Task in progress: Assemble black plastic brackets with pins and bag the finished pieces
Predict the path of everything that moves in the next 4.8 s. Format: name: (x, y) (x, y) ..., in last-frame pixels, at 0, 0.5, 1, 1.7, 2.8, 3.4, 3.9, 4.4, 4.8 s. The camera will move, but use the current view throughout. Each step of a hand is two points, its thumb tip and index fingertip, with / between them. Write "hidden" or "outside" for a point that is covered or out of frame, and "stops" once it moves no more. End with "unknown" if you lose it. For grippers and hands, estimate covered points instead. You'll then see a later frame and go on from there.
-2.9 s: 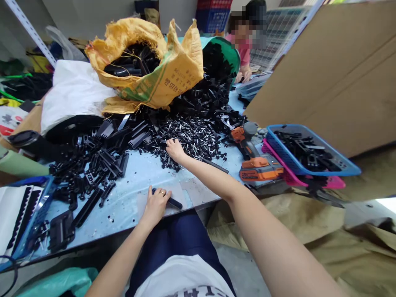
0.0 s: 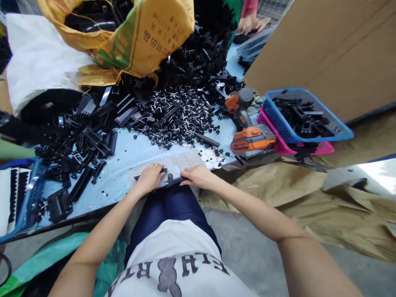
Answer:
black plastic bracket body: (150, 174) (148, 176) (150, 173) (153, 171) (153, 171) (159, 172) (143, 179) (144, 178) (150, 175)
long black plastic arm: (173, 181) (170, 180) (171, 174) (178, 171) (174, 171) (179, 168) hidden hidden hidden
small metal pin: hidden hidden hidden (130, 175) (142, 172) hidden hidden hidden hidden
left hand: (163, 173)/(165, 168) (171, 187)/(163, 170) (170, 179)/(164, 167) (130, 176)/(136, 174) (143, 177)/(146, 168) (170, 177)/(165, 167) (154, 184)/(151, 184) (150, 182)/(148, 184) (149, 181)/(146, 176)
right hand: (181, 184)/(185, 177) (172, 183)/(178, 178) (175, 178)/(180, 172) (168, 150)/(170, 149) (165, 170)/(162, 168) (174, 175)/(167, 167) (144, 183)/(131, 178) (150, 177)/(136, 174) (157, 178)/(148, 169)

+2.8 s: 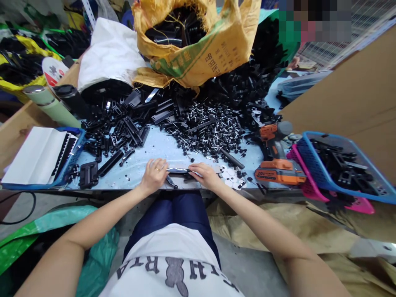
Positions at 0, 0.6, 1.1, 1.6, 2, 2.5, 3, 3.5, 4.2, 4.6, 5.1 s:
black plastic bracket body: (178, 172) (181, 174) (165, 176) (165, 175) (175, 174) (180, 175) (191, 204) (173, 170) (171, 146) stops
black plastic bracket body: hidden hidden hidden hidden hidden hidden hidden hidden (161, 114) (166, 122) (174, 135)
left hand: (168, 174)/(173, 167) (190, 182)/(188, 171) (174, 184)/(170, 183) (170, 181)/(166, 182) (172, 179)/(169, 174) (187, 185)/(184, 173) (185, 192)/(178, 193) (179, 179)/(175, 163) (182, 150)/(177, 137) (118, 123)/(116, 121) (108, 122)/(103, 122)
right hand: (190, 174)/(187, 171) (195, 181)/(190, 172) (168, 179)/(159, 171) (171, 176)/(161, 169) (181, 179)/(176, 167) (192, 183)/(187, 173) (203, 209)/(203, 200) (170, 153)/(169, 147) (168, 112)/(165, 108) (163, 106)/(161, 107) (173, 140)/(174, 132)

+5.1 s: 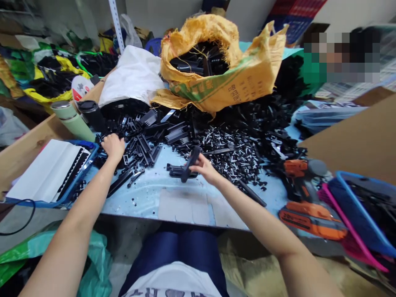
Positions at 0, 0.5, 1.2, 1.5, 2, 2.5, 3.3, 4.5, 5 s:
black plastic bracket body: (191, 163) (203, 209) (206, 207) (200, 208) (193, 211) (188, 206) (179, 205) (191, 203) (191, 203)
short black plastic link: hidden (164, 173) (195, 199) (194, 204) (192, 212) (190, 221) stops
long black plastic arm: (220, 151) (220, 151) (220, 151) (220, 151) (218, 165) (215, 184) (203, 219) (220, 219) (220, 219)
left hand: (122, 139)/(117, 138) (162, 175)/(161, 178) (194, 201)/(195, 188) (191, 199)/(195, 187) (183, 212)/(193, 199) (190, 183)/(189, 176) (202, 227)/(200, 207) (192, 162)/(192, 159) (193, 161)/(193, 159)
right hand: (189, 168)/(189, 158) (205, 217)/(203, 204) (202, 203)/(198, 185) (196, 206)/(195, 186) (217, 155)/(214, 151) (224, 190)/(213, 183) (208, 224)/(210, 219) (219, 170)/(218, 169) (215, 202)/(218, 206)

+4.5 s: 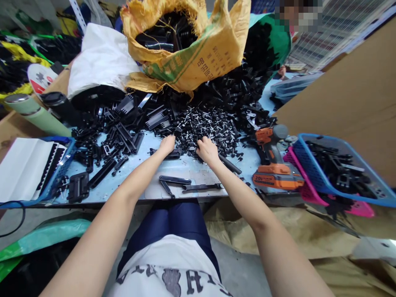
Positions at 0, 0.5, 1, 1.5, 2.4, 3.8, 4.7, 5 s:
black plastic bracket body: (175, 180) (175, 180) (175, 180) (176, 180) (199, 225) (168, 160) stops
long black plastic arm: (202, 187) (202, 187) (193, 189) (192, 187) (215, 223) hidden hidden hidden
black plastic bracket body: hidden hidden hidden hidden hidden (174, 152) (187, 178) (185, 182)
short black plastic link: hidden hidden hidden hidden hidden hidden (181, 172) (174, 179)
left hand: (174, 144)/(174, 141) (173, 142)/(174, 140) (157, 176)/(160, 178) (160, 179)/(166, 177) (179, 222)/(196, 205) (115, 135)/(113, 134) (178, 177)/(181, 166) (170, 176)/(170, 169)
right hand: (199, 147)/(198, 146) (194, 175)/(198, 178) (190, 182)/(191, 183) (191, 183)/(187, 179) (181, 194)/(173, 189) (167, 135)/(162, 143) (187, 180)/(184, 164) (188, 175)/(184, 166)

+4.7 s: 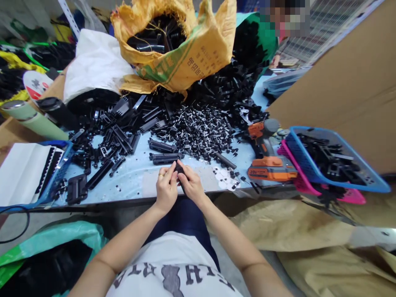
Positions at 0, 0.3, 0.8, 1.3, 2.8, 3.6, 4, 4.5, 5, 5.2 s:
black plastic bracket body: (181, 175) (183, 179) (184, 178) (179, 173) (172, 177) (177, 174) stops
short black plastic link: (175, 168) (170, 177) hidden hidden hidden (165, 186) stops
left hand: (172, 174)/(175, 163) (166, 174)/(166, 168) (175, 180)/(181, 175) (170, 178)/(176, 172) (189, 183)/(186, 170) (203, 153)/(203, 152) (200, 151)/(198, 151) (168, 158)/(168, 159) (166, 167)/(167, 168) (162, 166)/(163, 165)
right hand: (181, 176)/(178, 161) (183, 172)/(180, 163) (229, 123)/(232, 120) (230, 120)/(232, 122) (193, 188)/(197, 184) (192, 187)/(194, 182) (206, 159)/(204, 155) (206, 159)/(206, 159) (201, 157)/(199, 156) (195, 165)/(193, 164)

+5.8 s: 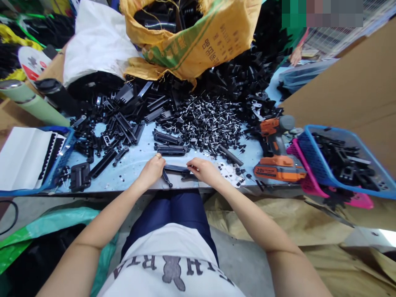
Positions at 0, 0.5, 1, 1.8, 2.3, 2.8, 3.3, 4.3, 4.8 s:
black plastic bracket body: (177, 169) (177, 169) (182, 170) (177, 174) (192, 220) (178, 168) (169, 152) stops
long black plastic arm: (193, 177) (193, 177) (192, 176) (193, 181) (212, 243) hidden hidden hidden hidden
black plastic bracket body: hidden hidden hidden hidden hidden hidden hidden (153, 135) (179, 169)
left hand: (165, 163)/(165, 166) (165, 165)/(166, 163) (178, 177)/(179, 164) (183, 181)/(179, 174) (177, 210)/(190, 211) (191, 179)/(187, 160) (185, 158)/(173, 136) (83, 121)/(81, 120) (154, 154)/(157, 145)
right hand: (189, 167)/(186, 168) (191, 165)/(190, 166) (191, 171)/(187, 170) (195, 184)/(207, 178) (204, 220)/(185, 208) unknown

